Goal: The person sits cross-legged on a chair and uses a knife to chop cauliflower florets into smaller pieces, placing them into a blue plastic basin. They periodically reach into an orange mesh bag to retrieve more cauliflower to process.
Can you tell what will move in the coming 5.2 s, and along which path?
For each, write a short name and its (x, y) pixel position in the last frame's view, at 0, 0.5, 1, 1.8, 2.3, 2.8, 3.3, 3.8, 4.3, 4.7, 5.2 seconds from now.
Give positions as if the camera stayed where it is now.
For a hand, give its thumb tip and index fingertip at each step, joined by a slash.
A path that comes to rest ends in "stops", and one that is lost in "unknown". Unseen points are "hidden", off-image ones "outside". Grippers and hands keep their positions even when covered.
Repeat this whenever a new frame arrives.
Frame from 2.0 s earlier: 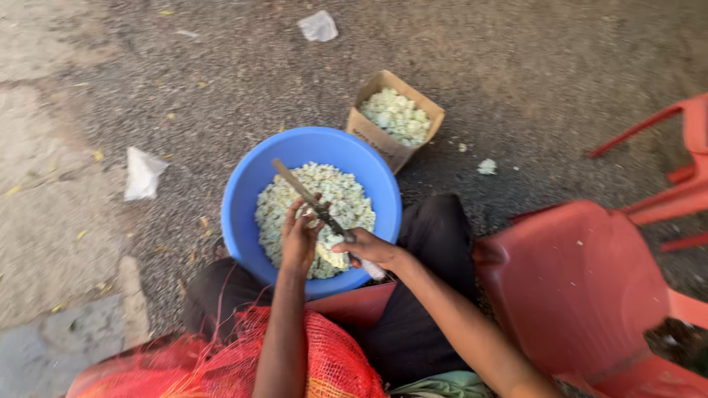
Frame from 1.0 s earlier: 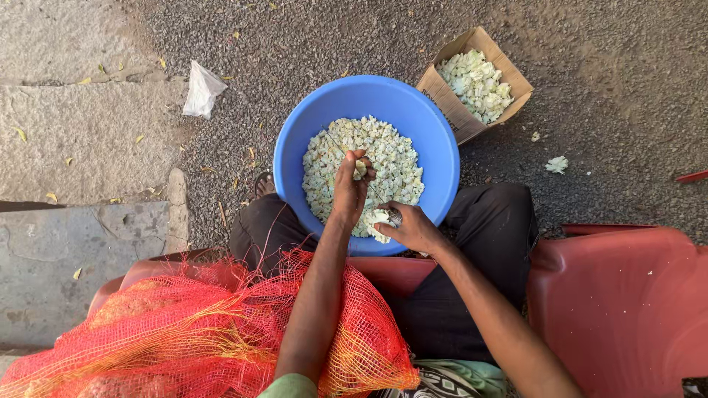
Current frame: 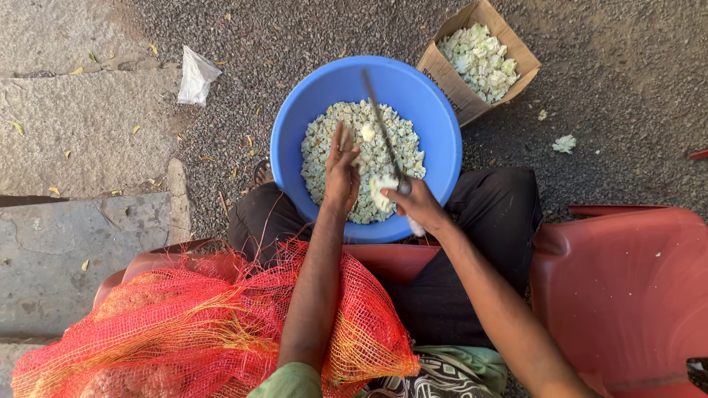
long knife with wrapped handle: (389, 149) (412, 143) (372, 186) (369, 181) (444, 128) (398, 155) (425, 123) (373, 165) (371, 154) (390, 138) (360, 159)
large cauliflower floret: (383, 191) (359, 164) (361, 168) (357, 157) (356, 160) (383, 162) (386, 162) (364, 159) (362, 166) hidden hidden
left hand: (357, 147)/(342, 124) (345, 153)/(355, 139) (342, 151)/(363, 144) (324, 145)/(354, 132) (358, 158)/(353, 143) (387, 167)/(385, 148) (372, 153)/(361, 144) (345, 145)/(375, 145) (362, 155)/(371, 147) (344, 156)/(337, 151) (330, 160)/(333, 157)
right hand: (382, 195)/(385, 190) (391, 182)/(393, 179) (378, 210)/(387, 211) (368, 199)/(377, 195) (428, 132)/(426, 130) (386, 168)/(388, 153) (393, 163)/(391, 154) (373, 191)/(383, 196) (372, 191)/(370, 200) (388, 168)/(392, 168) (350, 190)/(367, 175)

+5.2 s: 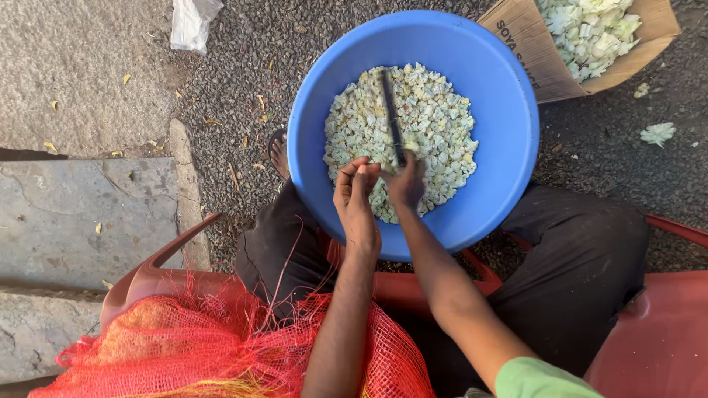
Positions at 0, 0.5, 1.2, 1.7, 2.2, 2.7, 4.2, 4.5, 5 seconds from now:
long knife with wrapped handle: (395, 133) (422, 162) (443, 168) (468, 122) (431, 129) (473, 104) (479, 96) (483, 92) (484, 89)
left hand: (361, 169)/(365, 160) (383, 163)/(380, 154) (403, 181)/(402, 172) (383, 155)/(373, 150) (369, 194)/(373, 157) (363, 185)/(359, 177) (356, 219)/(357, 179) (374, 179)/(370, 164) (364, 167)/(355, 169)
right hand: (379, 172)/(401, 155) (401, 176)/(413, 163) (432, 210)/(429, 204) (439, 153)/(437, 147) (420, 160)/(424, 154) (464, 128)/(467, 114) (467, 122)/(474, 106) (467, 117)/(474, 101) (466, 110)/(473, 93)

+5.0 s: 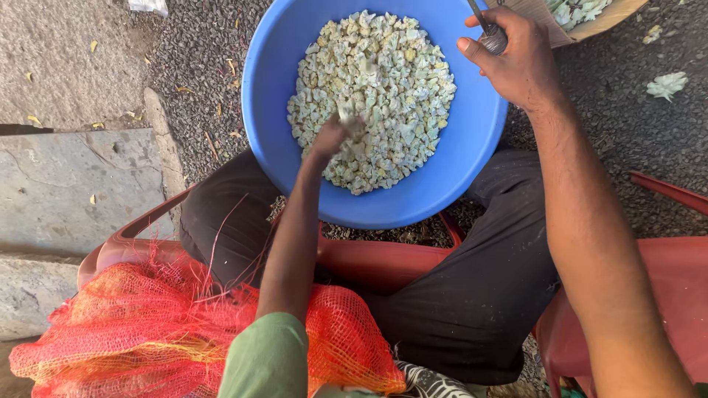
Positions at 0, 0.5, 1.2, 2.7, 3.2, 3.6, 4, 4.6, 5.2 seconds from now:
long knife with wrapped handle: (481, 20) (488, 8) (365, 63) (155, 254) outside outside outside outside (472, 19)
orange mesh bag: (199, 337) (199, 337) (199, 337) (169, 322) (202, 300) (199, 302) (194, 311) (217, 367) (165, 344)
whole cauliflower head: hidden hidden hidden hidden hidden hidden (132, 261) outside (333, 150)
left hand: (358, 114)/(351, 117) (374, 160)/(343, 126) (216, 141)/(205, 108) (118, 390)/(100, 389) (130, 245)/(131, 236) (142, 236)/(136, 226) (133, 279)/(127, 264) outside (326, 208)/(268, 140)
right hand: (459, 44)/(470, 25) (468, 47)/(481, 27) (351, 101)/(350, 87) (155, 282)/(134, 261) (21, 361)/outside (39, 360)/(21, 364) (77, 315)/(55, 318) (66, 331)/(92, 302) (391, 170)/(403, 102)

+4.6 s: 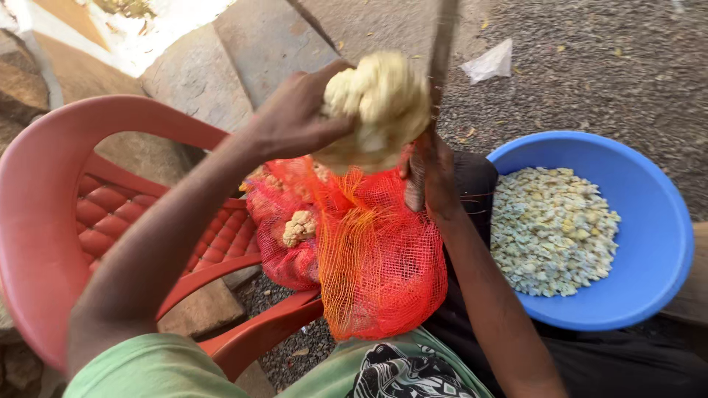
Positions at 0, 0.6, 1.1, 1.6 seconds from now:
long knife with wrapped handle: (435, 94) outside (620, 266) (670, 261)
orange mesh bag: (360, 238) (352, 195) stops
whole cauliflower head: (376, 108) (588, 215) (626, 210) (614, 232)
left hand: (359, 121)/(363, 86) (563, 230)/(570, 182) (601, 221)/(647, 186) (614, 234)/(610, 192)
right hand: (425, 140)/(408, 143) (602, 250)/(628, 234) (578, 266)/(596, 265) (607, 264)/(609, 263)

